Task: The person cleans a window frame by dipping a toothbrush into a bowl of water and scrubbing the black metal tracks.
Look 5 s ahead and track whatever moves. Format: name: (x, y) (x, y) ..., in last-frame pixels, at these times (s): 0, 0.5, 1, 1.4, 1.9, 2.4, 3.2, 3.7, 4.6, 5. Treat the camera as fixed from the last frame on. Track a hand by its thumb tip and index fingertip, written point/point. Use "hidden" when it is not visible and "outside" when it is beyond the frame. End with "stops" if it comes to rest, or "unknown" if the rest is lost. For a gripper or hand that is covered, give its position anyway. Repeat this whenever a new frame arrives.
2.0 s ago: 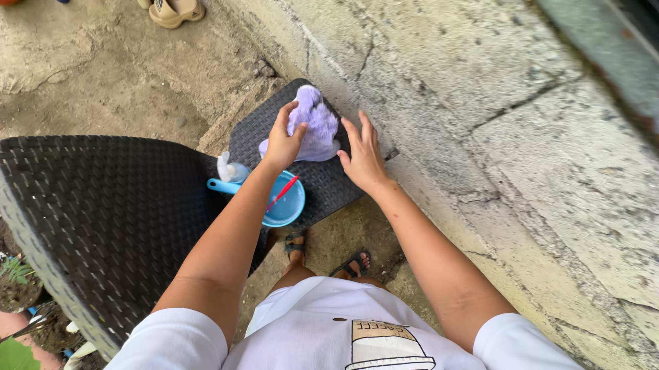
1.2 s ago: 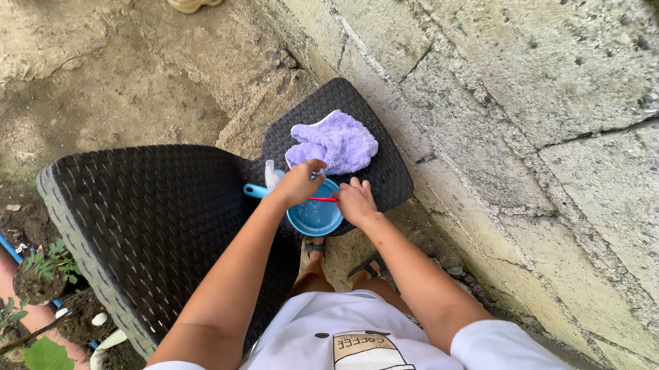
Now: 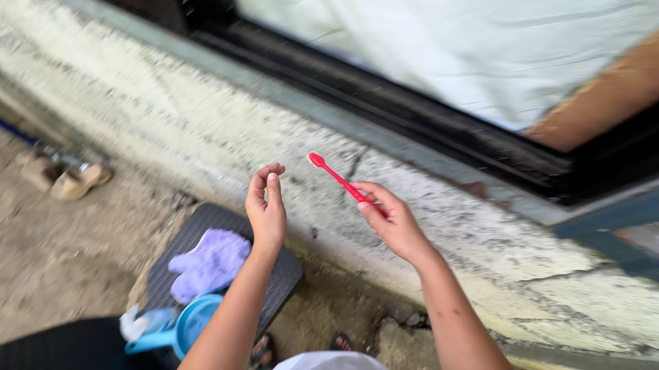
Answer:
red toothbrush: (348, 186) (567, 203) (579, 227) (516, 177) (501, 162) (493, 157) (544, 190) (532, 190) (542, 193) (566, 183)
left hand: (272, 175)/(278, 170) (426, 146)/(430, 135) (452, 97)/(437, 98) (449, 82)/(427, 97) (443, 83)/(422, 95) (440, 82)/(420, 96) (441, 79)/(423, 92) stops
right hand: (362, 209)/(355, 192) (532, 219)/(543, 196) (542, 260)/(563, 234) (480, 221)/(507, 194) (479, 207)/(501, 180) (479, 192)/(501, 168) (524, 231)/(546, 205) (502, 231)/(536, 204) (515, 227)/(543, 209) (528, 221)/(565, 201)

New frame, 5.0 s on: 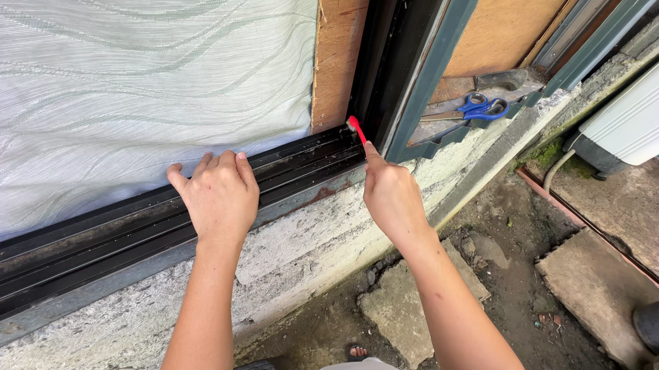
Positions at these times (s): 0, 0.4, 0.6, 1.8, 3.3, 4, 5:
red toothbrush: (366, 145) (356, 149) (354, 155) (341, 167) (330, 137) (332, 125) (332, 134)
left hand: (239, 154)/(236, 168) (238, 155)/(235, 170) (237, 156)/(235, 170) (236, 156)/(233, 169) (321, 151)/(321, 137) (300, 140)/(325, 125) (297, 152)/(321, 132)
right hand: (372, 171)/(371, 145) (369, 175)/(358, 150) (364, 180)/(360, 150) (350, 192)/(346, 168) (320, 180)/(318, 139) (344, 148)/(335, 140) (351, 160)/(341, 157)

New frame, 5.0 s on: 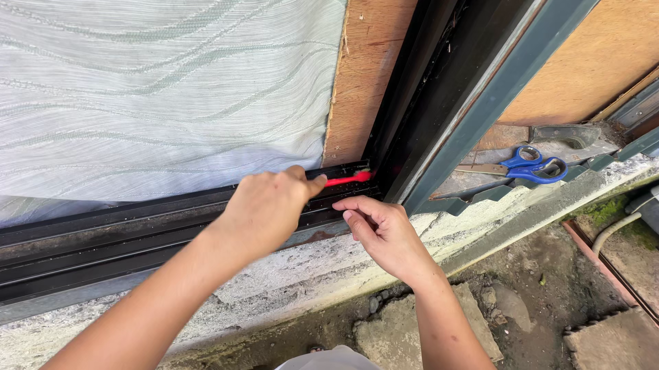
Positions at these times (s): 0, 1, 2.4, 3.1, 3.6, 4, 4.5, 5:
red toothbrush: (329, 183) (304, 191) (255, 195) (330, 175) (321, 181) (329, 173) (328, 176) (312, 190)
left hand: (283, 199)/(318, 177) (260, 205)/(293, 182) (220, 209)/(246, 194) (305, 183)/(322, 168) (303, 198)/(310, 180) (304, 187)/(323, 166) (304, 191)/(317, 177) (272, 204)/(309, 180)
right hand: (346, 216)/(337, 209) (359, 216)/(350, 207) (368, 207)/(359, 202) (372, 202)/(364, 197) (374, 199)/(367, 194) (377, 199)/(369, 194) (369, 200)/(361, 195) (386, 200)/(374, 196)

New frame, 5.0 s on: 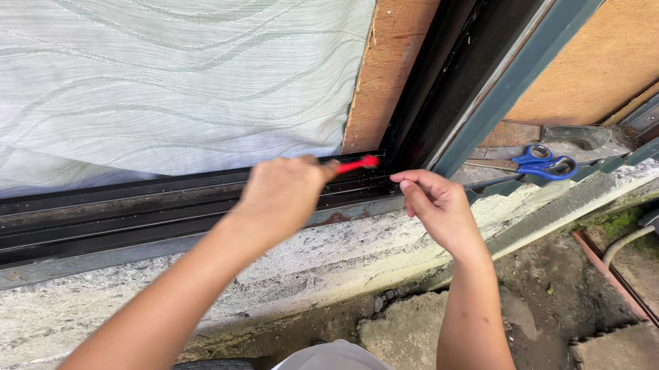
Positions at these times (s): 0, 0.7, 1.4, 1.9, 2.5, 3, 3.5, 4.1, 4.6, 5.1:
red toothbrush: (337, 170) (351, 181) (346, 182) (341, 174) (325, 172) (324, 190) (310, 195) (301, 190) (314, 180) (250, 189)
left hand: (299, 180)/(334, 161) (314, 191)/(350, 173) (314, 197)/(341, 182) (310, 180)/(340, 166) (287, 176)/(326, 171) (281, 186)/(327, 182) (277, 202)/(302, 189) (274, 200)/(300, 183) (289, 190)/(307, 172) (231, 207)/(250, 179)
right hand: (405, 185)/(393, 180) (413, 182)/(402, 178) (416, 183)/(405, 179) (418, 185)/(405, 181) (423, 181)/(412, 177) (416, 182)/(406, 176) (415, 180)/(403, 176) (395, 180)/(384, 177) (390, 180)/(379, 178) (386, 180)/(374, 177)

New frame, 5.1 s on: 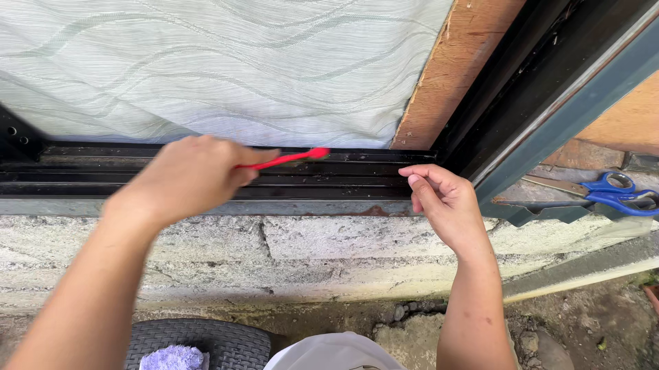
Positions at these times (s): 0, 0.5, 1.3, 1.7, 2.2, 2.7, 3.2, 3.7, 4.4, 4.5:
red toothbrush: (276, 161) (277, 166) (288, 165) (181, 173) (201, 198) (214, 325) outside (242, 360) (241, 368) (253, 367)
left hand: (255, 174)/(278, 152) (248, 179)/(270, 162) (257, 182)/(282, 162) (151, 190)/(172, 169) (189, 241)/(197, 208) (218, 350)/(229, 320) outside outside outside outside
right hand: (412, 179)/(400, 174) (407, 172)/(395, 167) (392, 172)/(381, 168) (364, 169)/(354, 166) (291, 215)/(276, 211) (241, 315)/(238, 313) outside (254, 351)/(246, 349) (250, 363)/(246, 359) (259, 365)/(255, 360)

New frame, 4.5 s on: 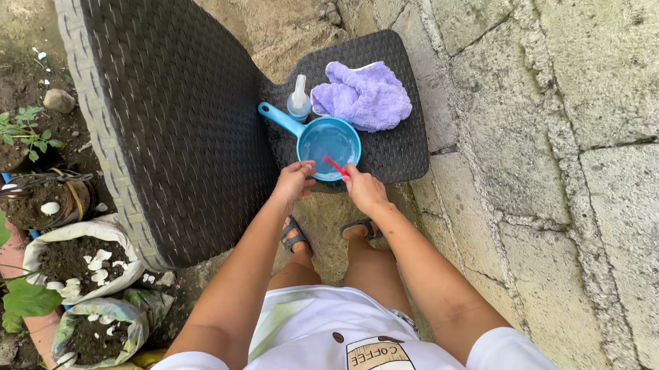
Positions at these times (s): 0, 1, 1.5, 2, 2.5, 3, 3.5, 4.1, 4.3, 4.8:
red toothbrush: (341, 171) (348, 161) (351, 163) (413, 180) outside outside outside outside outside outside
left hand: (308, 164)/(314, 162) (303, 162)/(310, 159) (304, 161)/(312, 159) (338, 157)/(344, 156) outside outside outside outside outside outside
right hand: (346, 178)/(347, 171) (355, 174)/(358, 166) (362, 174)/(361, 170) (420, 197)/(406, 189) outside outside outside outside outside outside

